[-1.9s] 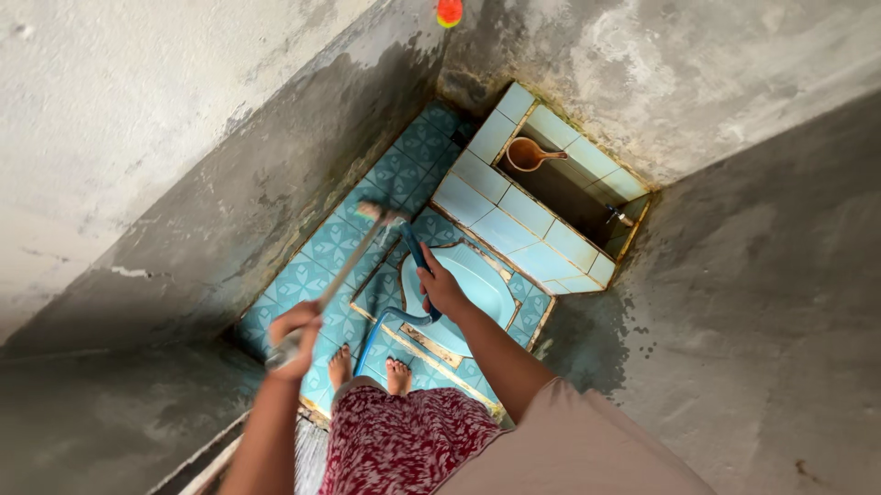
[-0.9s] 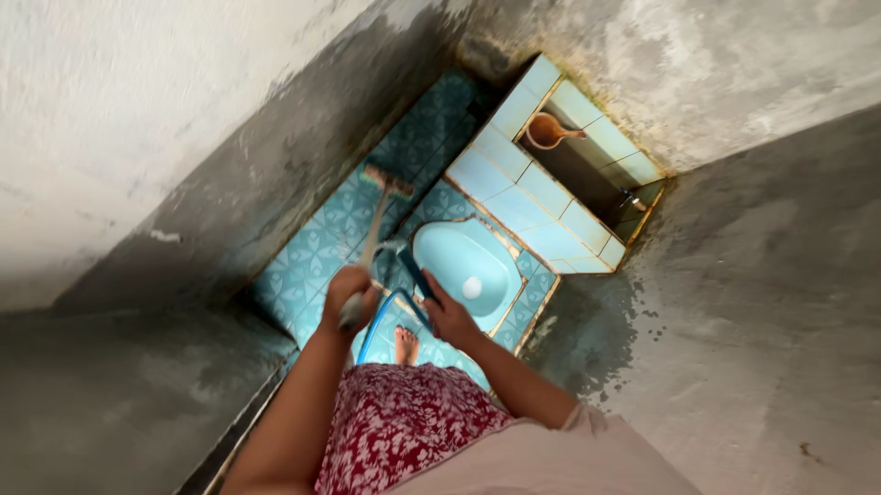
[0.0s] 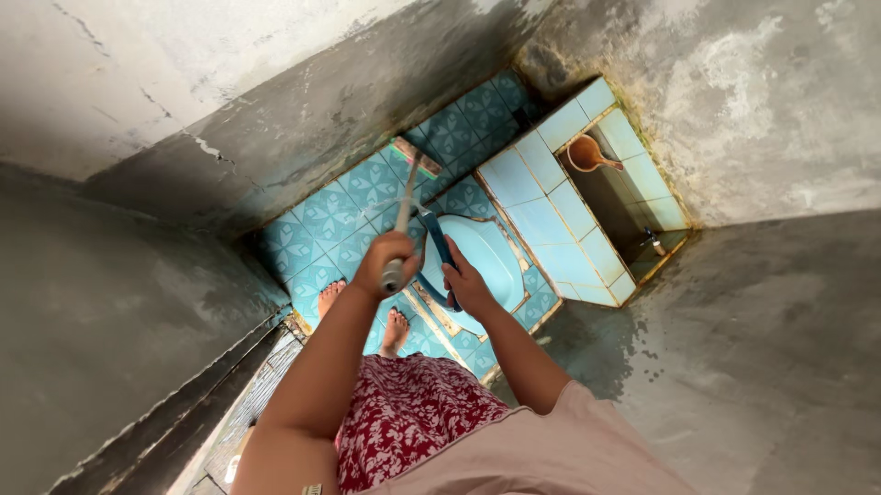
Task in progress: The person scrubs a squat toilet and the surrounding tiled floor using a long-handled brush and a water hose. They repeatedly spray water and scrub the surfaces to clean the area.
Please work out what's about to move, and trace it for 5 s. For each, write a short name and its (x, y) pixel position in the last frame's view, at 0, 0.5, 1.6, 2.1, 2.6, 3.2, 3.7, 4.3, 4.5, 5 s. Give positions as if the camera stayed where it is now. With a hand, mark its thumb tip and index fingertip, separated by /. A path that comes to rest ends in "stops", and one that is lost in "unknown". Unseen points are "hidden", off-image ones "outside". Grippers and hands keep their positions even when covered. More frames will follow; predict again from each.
long-handled scrub brush: (403, 214) (370, 265) (286, 317) (328, 277) (363, 250) (460, 178) (528, 203) (590, 303) (612, 336) (580, 310)
blue water hose: (440, 300) (439, 317) (397, 294) (418, 284) (439, 277) (460, 302) (486, 325) (538, 387) (546, 408) (571, 428)
left hand: (416, 261)/(407, 263) (394, 318)/(384, 316) (317, 319)/(304, 340) (360, 282)/(338, 302) (381, 282)/(361, 294) (447, 190)/(418, 205) (520, 214)/(503, 213) (576, 354)/(561, 340) (593, 365)/(578, 355) (541, 320)/(529, 325)
right hand: (444, 267)/(447, 235) (444, 298)/(442, 266) (411, 313)/(399, 280) (423, 294)/(417, 261) (445, 292)/(447, 261) (479, 285)/(494, 261) (521, 302)/(541, 286) (577, 364)/(592, 352) (587, 389)/(601, 375) (610, 410)/(622, 395)

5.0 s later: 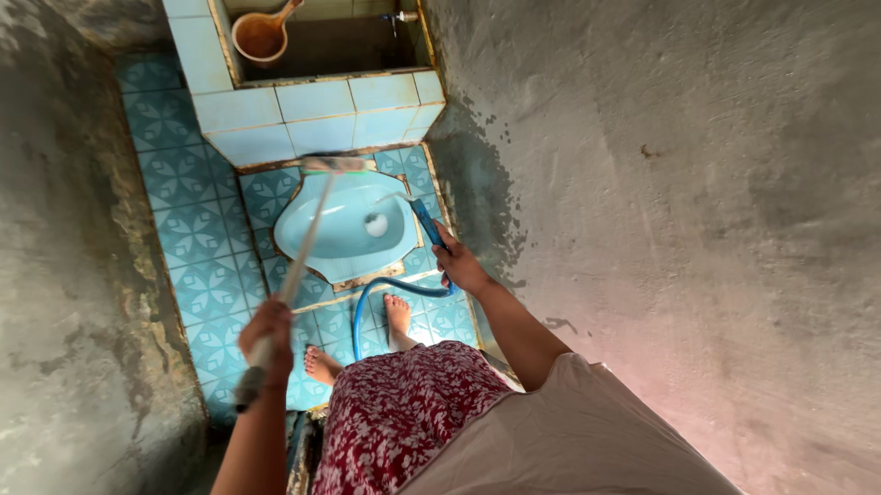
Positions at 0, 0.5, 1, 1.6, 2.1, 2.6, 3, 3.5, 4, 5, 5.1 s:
long-handled scrub brush: (300, 261) (404, 225) (370, 223) (440, 203) (372, 236) (369, 209) (428, 179) (348, 236) (247, 305) (233, 343) (237, 330)
blue water hose: (434, 292) (463, 261) (481, 230) (488, 215) (473, 218) (461, 204) (481, 199) (420, 216) (336, 263) (307, 300) (307, 302)
left hand: (285, 313)/(284, 328) (422, 261)/(407, 271) (354, 250)/(351, 254) (455, 246)/(443, 251) (387, 288)/(379, 291) (398, 238)/(389, 246) (462, 210)/(447, 217) (374, 279)/(367, 286) (294, 325)/(284, 342) (274, 387)/(260, 404) (276, 360)/(261, 375)
right hand: (434, 248)/(436, 222) (465, 204)/(470, 179) (508, 145)/(517, 123) (506, 138)/(513, 118) (479, 139)/(485, 118) (463, 123)/(469, 100) (480, 129)/(486, 109) (399, 151)/(399, 125) (291, 218)/(283, 187) (263, 265)/(256, 233) (262, 268)/(255, 236)

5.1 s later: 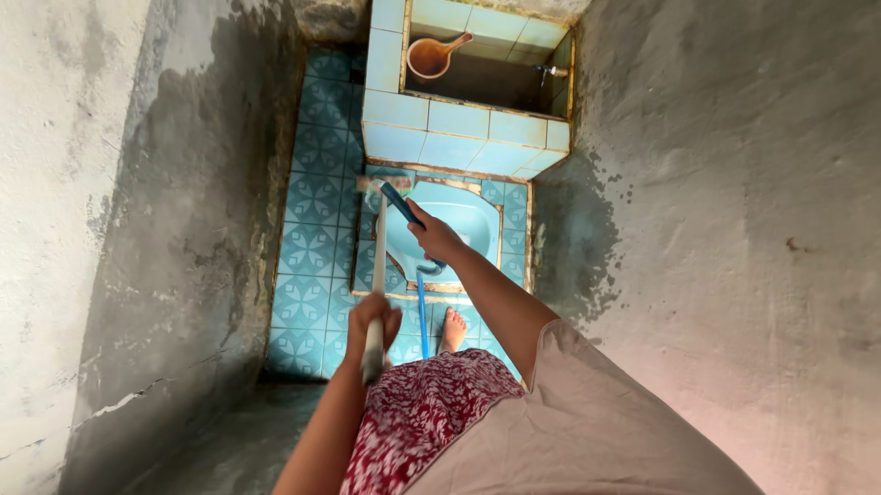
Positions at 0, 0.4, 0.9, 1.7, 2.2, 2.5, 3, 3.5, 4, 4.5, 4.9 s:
long-handled scrub brush: (379, 268) (375, 274) (368, 273) (341, 342) (438, 339) (495, 353) (571, 373) (578, 390) (615, 364) (555, 330) (535, 316)
blue water hose: (431, 269) (426, 266) (422, 266) (423, 285) (492, 336) (521, 373) (548, 403) (560, 398) (579, 390) (598, 353) (585, 343)
left hand: (399, 307)/(384, 315) (389, 322)/(375, 331) (384, 315)/(372, 321) (347, 386)/(331, 400) (441, 382)/(410, 384) (489, 400)/(466, 394) (554, 414)/(545, 399) (549, 426)/(554, 415) (607, 388)/(599, 386) (547, 338)/(544, 332) (534, 310)/(527, 317)
right hand: (408, 225)/(409, 197) (406, 229)/(405, 201) (409, 239)/(408, 211) (434, 288)/(431, 258) (508, 354)/(516, 328) (548, 391)/(560, 364) (568, 420)/(579, 396) (578, 405)/(592, 383) (600, 388)/(612, 367) (618, 343)/(626, 321) (602, 340)/(608, 316)

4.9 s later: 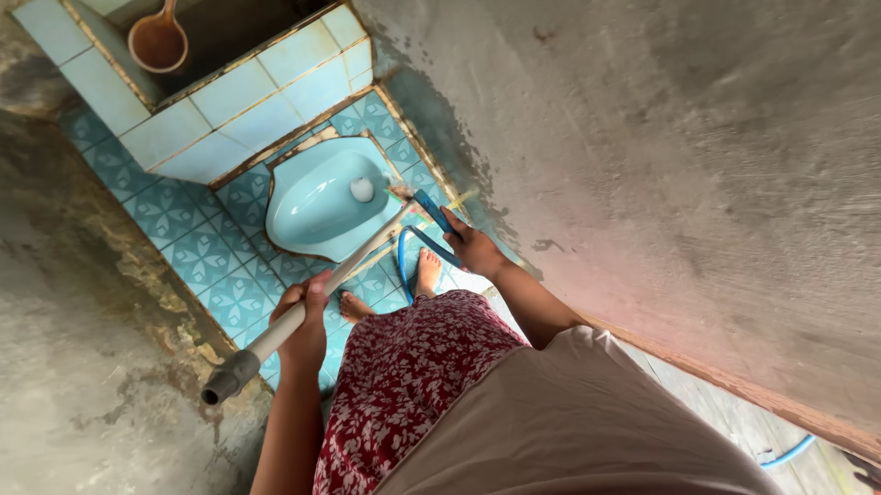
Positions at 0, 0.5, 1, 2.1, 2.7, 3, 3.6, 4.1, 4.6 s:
long-handled scrub brush: (330, 282) (258, 337) (197, 359) (274, 297) (301, 284) (301, 279) (310, 281) (313, 283) (307, 306)
blue water hose: (436, 247) (410, 264) (386, 269) (375, 271) (378, 269) (375, 270) (381, 268) (366, 270) (365, 270)
left hand: (319, 281)/(328, 286) (211, 359)/(229, 363) (155, 379)/(173, 387) (288, 346)/(293, 322) (341, 297)/(329, 296) (311, 292)/(311, 300) (330, 295)/(328, 305) (329, 295)/(329, 302) (310, 321)/(310, 319)
right hand: (446, 236)/(445, 208) (420, 255)/(416, 224) (382, 258)/(374, 227) (368, 257)/(361, 226) (373, 261)/(364, 230) (371, 264)/(360, 234) (382, 262)/(372, 232) (367, 270)/(357, 239) (360, 253)/(348, 222)

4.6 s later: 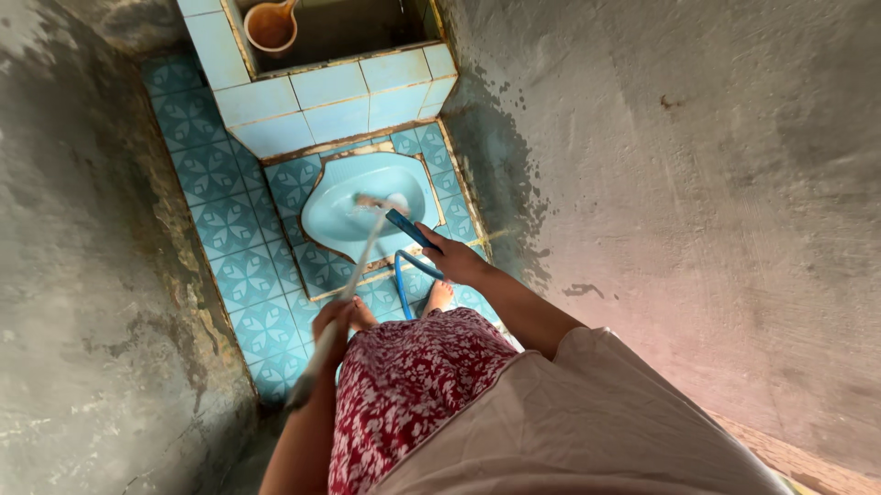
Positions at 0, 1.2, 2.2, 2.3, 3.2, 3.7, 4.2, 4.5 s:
long-handled scrub brush: (348, 289) (312, 298) (364, 266) (347, 272) (310, 277) (367, 235) (343, 272) (349, 242)
blue water hose: (423, 267) (424, 263) (434, 262) (435, 262) (448, 242) (463, 238) (466, 256) (464, 254)
left hand: (348, 304)/(348, 302) (310, 322)/(307, 323) (370, 289)/(367, 291) (350, 296)/(352, 295) (303, 286)/(304, 289) (369, 236)/(366, 250) (321, 278)/(329, 284) (321, 244)/(329, 242)
right hand: (424, 250)/(417, 219) (425, 250)/(420, 221) (439, 241)/(437, 212) (439, 242)/(437, 213) (449, 197)/(449, 171) (474, 186)/(476, 161) (471, 226)/(473, 200) (470, 227)/(472, 201)

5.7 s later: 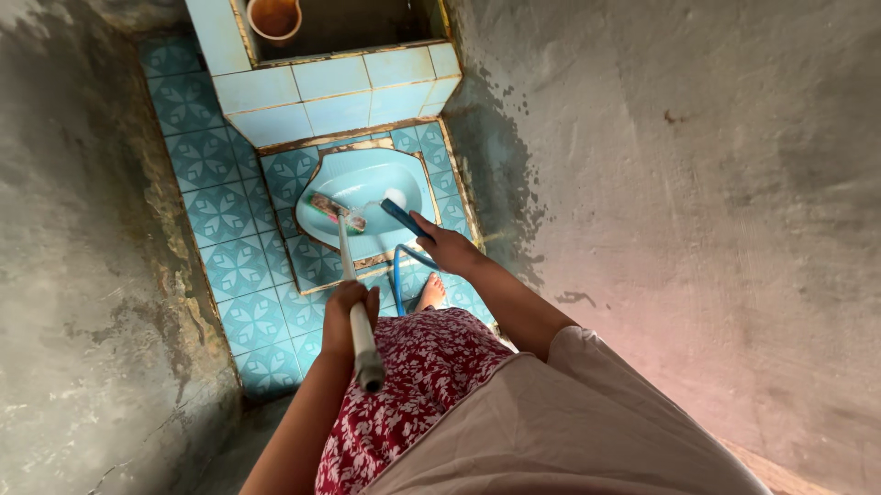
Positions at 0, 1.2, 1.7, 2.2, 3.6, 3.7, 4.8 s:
long-handled scrub brush: (348, 272) (363, 259) (339, 276) (300, 283) (358, 254) (333, 281) (339, 284)
blue water hose: (423, 258) (431, 255) (430, 252) (427, 233) (453, 236) (455, 237) (459, 242)
left hand: (370, 290)/(363, 302) (371, 274)/(366, 280) (342, 293)/(343, 292) (298, 299)/(295, 301) (353, 265)/(353, 270) (323, 286)/(331, 289) (288, 310)/(306, 308)
right hand: (419, 240)/(413, 210) (432, 224)/(432, 194) (428, 224)/(426, 195) (415, 186)/(414, 156) (458, 188)/(460, 161) (462, 191)/(465, 164) (467, 198)/(471, 173)

